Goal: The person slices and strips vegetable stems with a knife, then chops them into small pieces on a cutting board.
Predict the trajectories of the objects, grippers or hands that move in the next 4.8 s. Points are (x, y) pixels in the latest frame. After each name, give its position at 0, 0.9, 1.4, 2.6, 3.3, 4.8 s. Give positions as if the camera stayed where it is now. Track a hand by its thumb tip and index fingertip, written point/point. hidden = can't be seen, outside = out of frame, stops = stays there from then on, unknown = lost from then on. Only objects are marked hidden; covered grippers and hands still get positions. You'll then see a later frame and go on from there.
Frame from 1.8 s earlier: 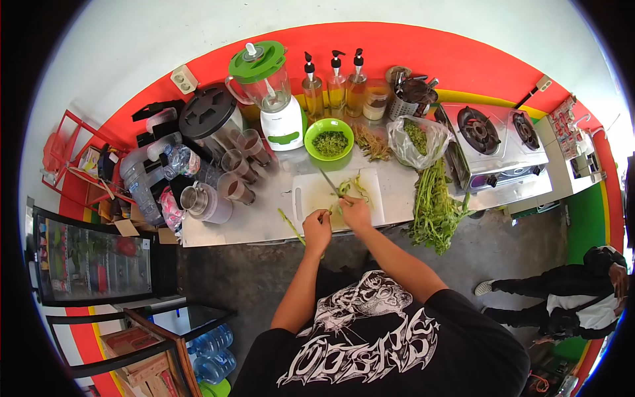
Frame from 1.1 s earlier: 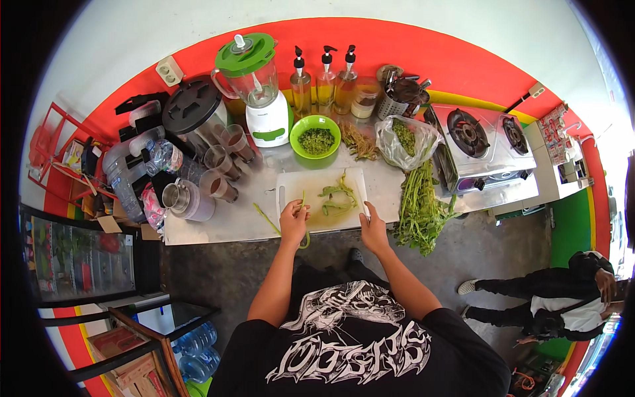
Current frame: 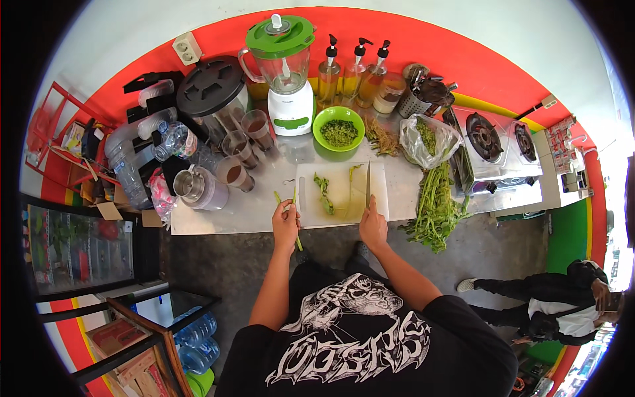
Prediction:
kitchen knife: (368, 189) (339, 191) (337, 193) (389, 188) (357, 190) (358, 189)
long green vegetable stem: (292, 223) (289, 216) (282, 204) (343, 200) (348, 199) (338, 195)
small pile of green stem strips: (323, 193) (322, 192) (313, 183) stops
left hand: (294, 206)/(295, 203) (296, 210)/(295, 202) (320, 211)/(318, 206) (337, 207)/(341, 200) (337, 209)/(347, 201) (333, 207)/(331, 196)
right hand: (366, 211)/(374, 196) (341, 217)/(348, 199) (335, 210)/(340, 210) (389, 210)/(395, 192) (367, 224)/(366, 199) (374, 217)/(371, 197)

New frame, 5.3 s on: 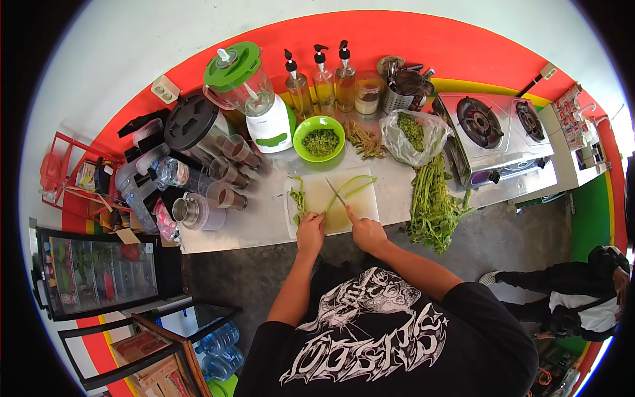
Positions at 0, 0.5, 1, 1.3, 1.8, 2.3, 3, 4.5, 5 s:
kitchen knife: (339, 198) (337, 194) (328, 189) (328, 183) (322, 188) (315, 198) stops
long green vegetable stem: (328, 206) (311, 203) (315, 179) (311, 175) (295, 180) (299, 177) (300, 174) (291, 176) (299, 179)
left hand: (323, 222)/(324, 215) (310, 209)/(310, 204) (318, 192)/(316, 185) (321, 193)/(319, 188) (313, 197)/(317, 195) (311, 193)/(315, 184) (311, 194)/(315, 180) (303, 192)/(309, 188) (311, 195)/(317, 193)
right hand: (357, 228)/(349, 205) (351, 218)/(351, 198) (330, 213)/(337, 219) (327, 209)/(332, 215) (336, 211)/(333, 201) (334, 217)/(329, 199) (334, 218)/(328, 203) (330, 217)/(325, 195) (328, 216)/(323, 194)

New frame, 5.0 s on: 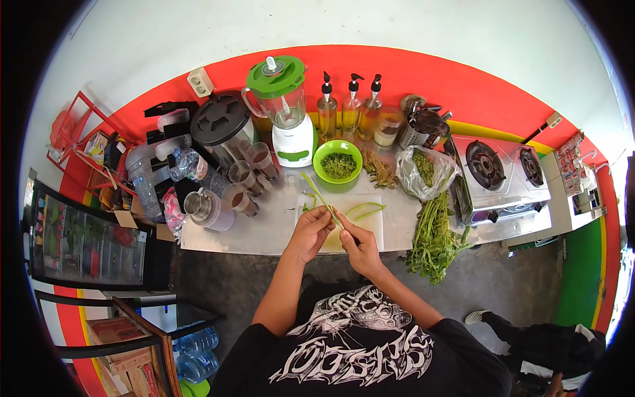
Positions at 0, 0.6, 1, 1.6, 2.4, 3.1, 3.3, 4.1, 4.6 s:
long green vegetable stem: (319, 196) (322, 199) (316, 194) (324, 200) (324, 202) (323, 205) (326, 205) (335, 212) (335, 215)

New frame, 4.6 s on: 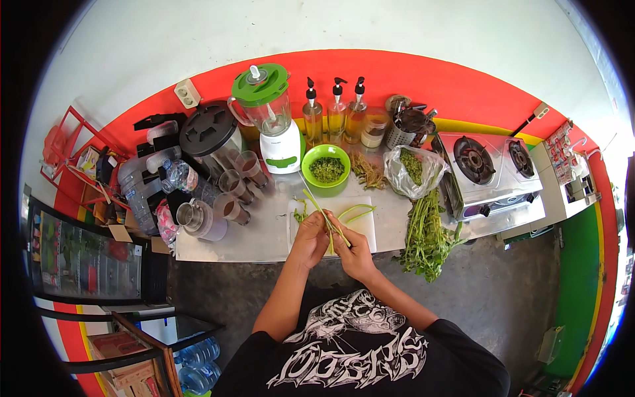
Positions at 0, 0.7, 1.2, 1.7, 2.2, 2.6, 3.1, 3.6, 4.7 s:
kitchen knife: (326, 217) (322, 213) (319, 213) (315, 200) (315, 207) (310, 214) (324, 210) (361, 213) (374, 215)
long green vegetable stem: (325, 218) (328, 227) (327, 227) (328, 220) (329, 222) (314, 238) (304, 227) stops
left hand: (320, 214)/(327, 213) (320, 217)/(329, 217) (314, 212)/(320, 212) (320, 213)/(329, 213) (325, 235)/(325, 235) (312, 247)/(311, 248) (304, 239)/(301, 236) (335, 227)/(334, 221) (346, 226)/(351, 224)
right hand: (334, 235)/(331, 215) (333, 235)/(329, 216) (332, 239)/(329, 219) (333, 233)/(333, 210) (335, 242)/(333, 218) (324, 235)/(323, 215) (336, 234)/(337, 216) (367, 237)/(373, 220) (375, 227)/(375, 219)

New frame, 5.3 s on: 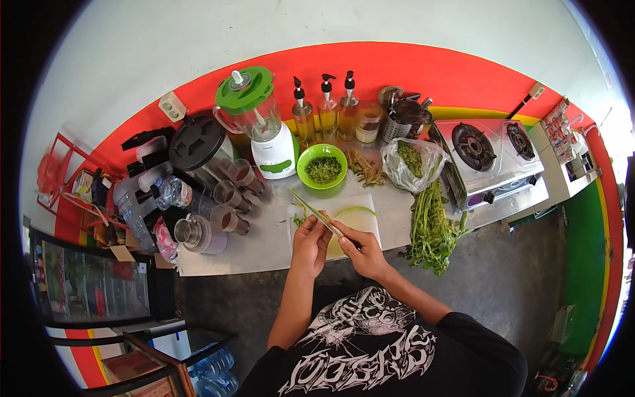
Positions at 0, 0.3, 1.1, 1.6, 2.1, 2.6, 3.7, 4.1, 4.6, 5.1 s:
kitchen knife: (326, 222) (320, 223) (325, 223) (324, 225) (324, 225) (322, 222) (326, 227) (325, 227) (326, 230) (323, 236)
cut green stem segment: (312, 209) (307, 208) (309, 207) (312, 206) (310, 209) (302, 210) (314, 215) (314, 218) (317, 222) (311, 227)
left hand: (320, 221)/(323, 215) (316, 222)/(320, 215) (318, 221)/(324, 215) (316, 223)/(324, 218) (318, 226)/(327, 217) (311, 220)/(317, 217) (318, 226)/(327, 225) (310, 223)/(320, 222) (319, 229)/(325, 222) (307, 226)/(312, 220)
right hand: (341, 239)/(334, 222) (337, 241)/(332, 222) (336, 239)/(331, 218) (336, 242)/(330, 218) (333, 238)/(331, 212) (333, 239)/(329, 215) (334, 241)/(330, 218) (334, 241)/(328, 217) (334, 242)/(329, 218) (332, 249)/(326, 227)

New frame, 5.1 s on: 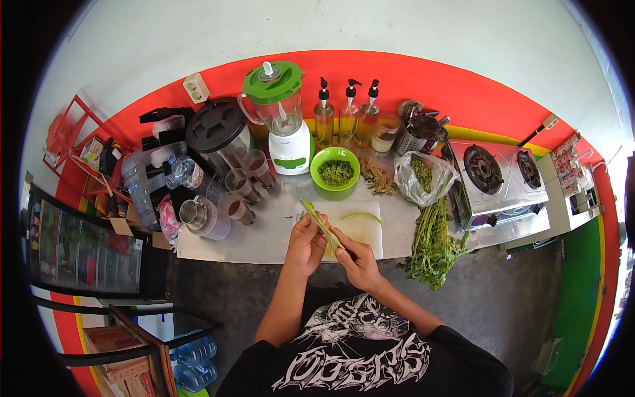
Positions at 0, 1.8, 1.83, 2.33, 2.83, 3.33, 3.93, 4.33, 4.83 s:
kitchen knife: (330, 235) (309, 222) (309, 223) (328, 208) (369, 209) (373, 212) (316, 230) (311, 231) (324, 226)
curved green stem segment: (361, 214) (361, 214) (361, 214) (361, 214) (354, 215) (353, 210) (300, 196) (301, 196) (307, 201)
left hand: (315, 223)/(321, 218) (321, 246)/(322, 245) (320, 246)/(320, 246) (314, 242)/(308, 237) (344, 224)/(344, 214) (349, 227)/(351, 224) (315, 224)/(317, 223) (314, 225)/(318, 224) (316, 221)/(322, 219)
right hand: (338, 249)/(334, 227) (330, 245)/(327, 226) (328, 244)/(325, 226) (339, 230)/(339, 215) (376, 228)/(381, 217) (380, 231)/(384, 219) (337, 246)/(332, 224) (332, 248)/(327, 226) (338, 243)/(331, 227)

